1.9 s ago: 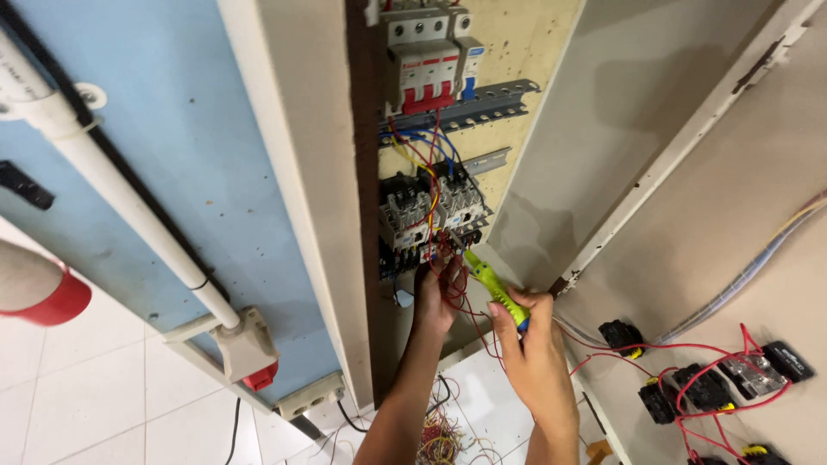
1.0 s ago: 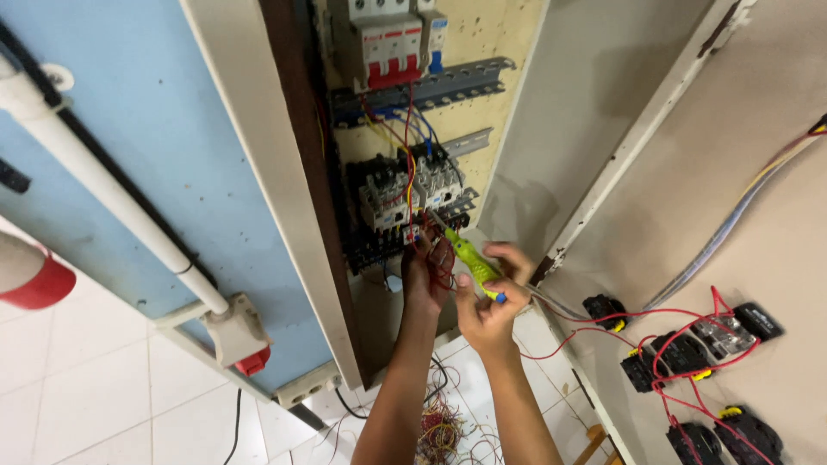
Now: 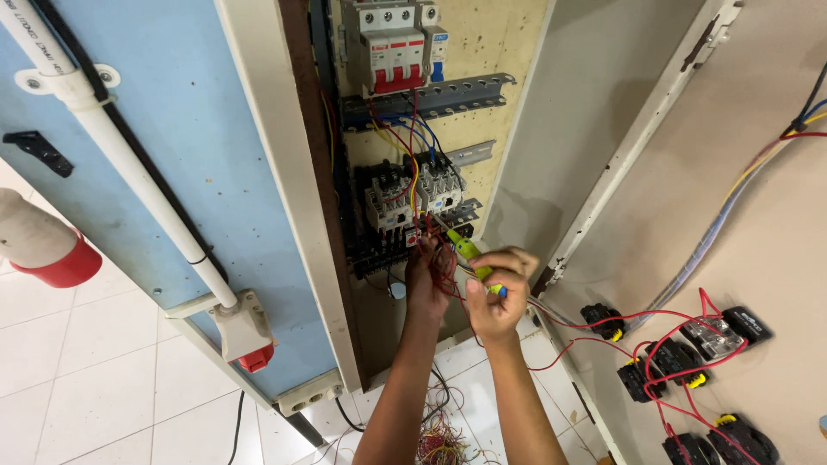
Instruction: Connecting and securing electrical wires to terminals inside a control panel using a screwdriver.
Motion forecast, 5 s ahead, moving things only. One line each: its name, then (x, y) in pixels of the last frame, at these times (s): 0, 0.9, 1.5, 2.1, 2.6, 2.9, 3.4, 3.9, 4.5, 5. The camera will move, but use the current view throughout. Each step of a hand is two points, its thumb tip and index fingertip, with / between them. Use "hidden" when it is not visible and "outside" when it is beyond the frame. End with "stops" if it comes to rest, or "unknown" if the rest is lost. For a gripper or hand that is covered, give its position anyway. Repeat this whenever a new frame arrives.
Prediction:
lime green screwdriver: (470, 254) (495, 269) (512, 285) (516, 296) (479, 268) (467, 275) (465, 279) (467, 268) (472, 254) (460, 283)
red wire: (442, 261) (447, 254) (461, 248) (467, 238) (443, 241) (428, 229) (439, 241) (428, 222) (428, 217) (425, 224)
left hand: (424, 237)/(433, 241) (434, 286)/(417, 266) (449, 245)/(421, 246) (453, 223)/(423, 225) (421, 227)/(438, 227) (436, 234)/(436, 224) (424, 231)/(448, 245) (433, 224)/(429, 216) (436, 222)/(428, 215) (436, 235)/(429, 223)
right hand: (474, 277)/(490, 281) (495, 275)/(529, 290) (514, 288)/(549, 297) (517, 304)/(553, 305) (483, 286)/(509, 288) (458, 281)/(476, 293) (463, 279)/(481, 289) (470, 284)/(482, 280) (479, 269)/(492, 265) (468, 298)/(470, 299)

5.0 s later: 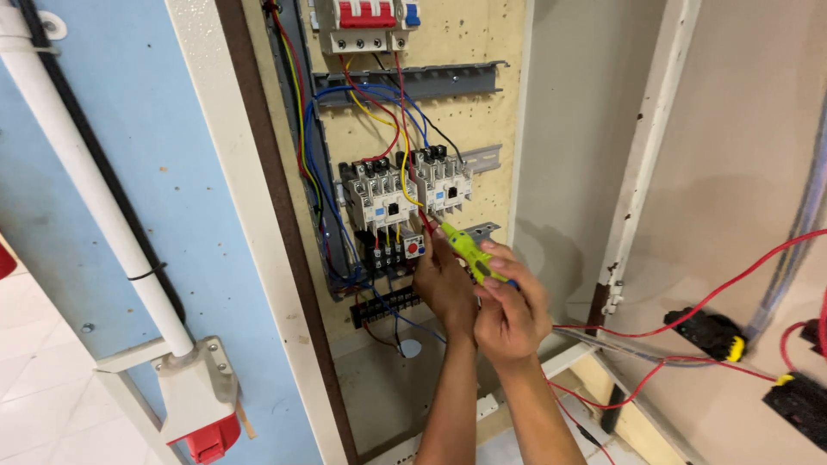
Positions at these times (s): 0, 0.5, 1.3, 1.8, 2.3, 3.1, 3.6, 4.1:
lime green screwdriver: (470, 253) (465, 248) (465, 244) (482, 229) (483, 232) (473, 244) (541, 302) (610, 290)
red wire: (426, 223) (430, 219) (427, 217) (430, 216) (429, 219) (435, 248) (440, 241) (460, 227)
left hand: (441, 233)/(432, 226) (436, 229)/(452, 225) (439, 225)/(462, 234) (436, 224)/(441, 214) (438, 236)/(451, 234) (450, 270)/(442, 259) (461, 282)/(442, 247) (465, 239)/(455, 219)
right hand: (485, 276)/(489, 274) (489, 283)/(487, 282) (485, 264)/(488, 261) (491, 253)/(514, 247) (485, 249)/(505, 244) (466, 266)/(487, 249) (561, 303)/(574, 311) (642, 303)/(663, 306)

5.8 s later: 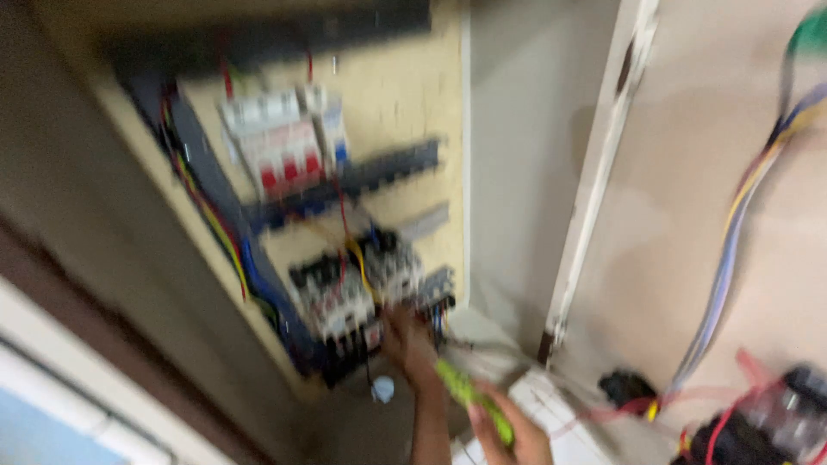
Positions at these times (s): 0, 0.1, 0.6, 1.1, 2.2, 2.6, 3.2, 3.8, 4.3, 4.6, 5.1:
lime green screwdriver: (468, 391) (459, 370) (439, 370) (430, 373) (416, 380) (417, 426) (410, 434) (433, 421) outside outside (478, 428)
red wire: (394, 314) (381, 294) (396, 293) (388, 305) (389, 317) (390, 324) (389, 323) (395, 334) (403, 363) (396, 323) (396, 296)
left hand: (390, 298)/(403, 293) (383, 293)/(398, 284) (389, 290)/(397, 274) (390, 317)/(413, 311) (392, 329)/(418, 321) (392, 335)/(419, 330) (394, 338)/(415, 329) (433, 328)/(424, 329) (481, 359)/(482, 358) (447, 325)/(449, 318) (442, 323)/(448, 322)
right hand: (468, 415)/(467, 403) (459, 388)/(459, 353) (438, 373)/(435, 354) (432, 379)/(429, 366) (440, 392)/(421, 377) (413, 417)/(433, 405) (414, 444)/(428, 427) (437, 413)/(458, 435) outside outside (480, 434)/(478, 416)

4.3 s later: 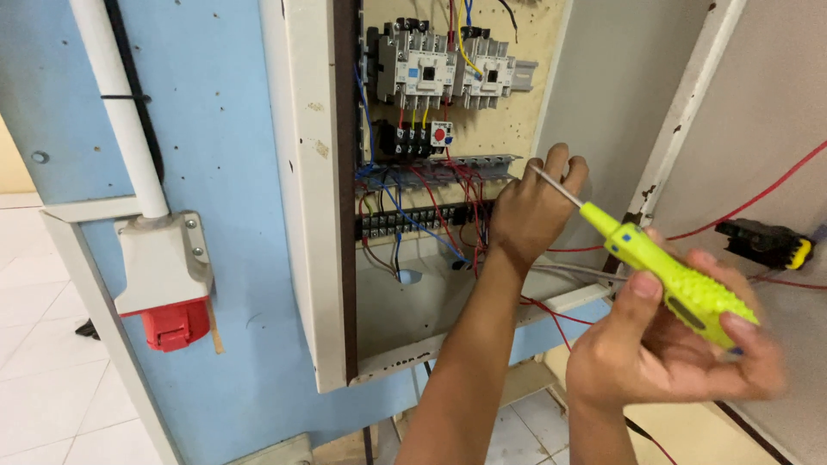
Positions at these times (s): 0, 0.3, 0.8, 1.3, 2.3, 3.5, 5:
lime green screwdriver: (654, 266) (642, 328) (551, 245) (531, 241) (525, 241) (525, 234) (528, 227)
red wire: (463, 174) (452, 153) (450, 145) (453, 153) (452, 158) stops
left hand: (563, 171)/(567, 163) (515, 158)/(516, 154) (497, 185)/(502, 189) (498, 180)/(498, 179) (495, 192)/(496, 186) (506, 183)/(506, 176) (506, 184)/(509, 175)
right hand: (657, 277)/(735, 325) (637, 322)/(703, 360) (553, 250)/(553, 230) (537, 246)/(532, 231) (531, 247)/(527, 233) (538, 242)/(517, 222) (519, 236)/(542, 217)

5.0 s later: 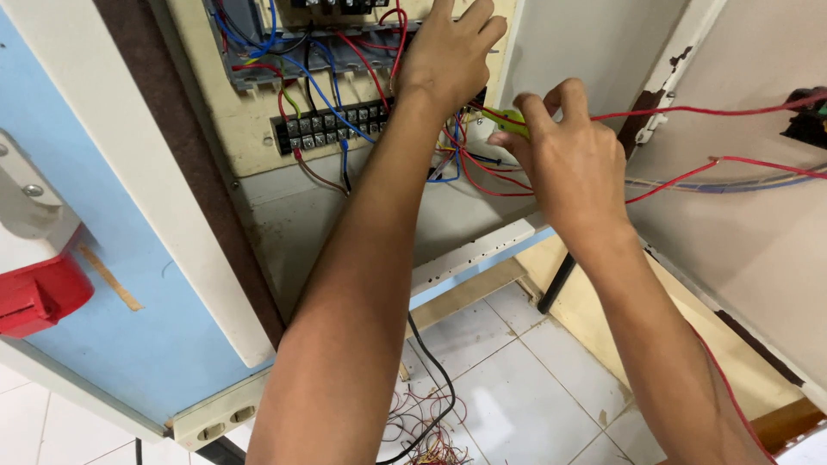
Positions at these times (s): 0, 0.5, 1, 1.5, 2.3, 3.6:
lime green screwdriver: (509, 121) (508, 121) (521, 142) (515, 150) (501, 144) (524, 147)
red wire: (401, 34) (401, 34) (392, 40) (379, 59) (379, 68) (387, 21)
left hand: (478, 61)/(482, 48) (483, 55)/(485, 48) (469, 96)/(474, 51) (442, 91)/(438, 62) (426, 106)/(434, 95) (492, 72)/(483, 102)
right hand: (497, 134)/(528, 105) (575, 156)/(508, 90) (528, 138)/(540, 110) (507, 153)/(515, 147) (493, 149)/(502, 141) (552, 167)/(526, 165)

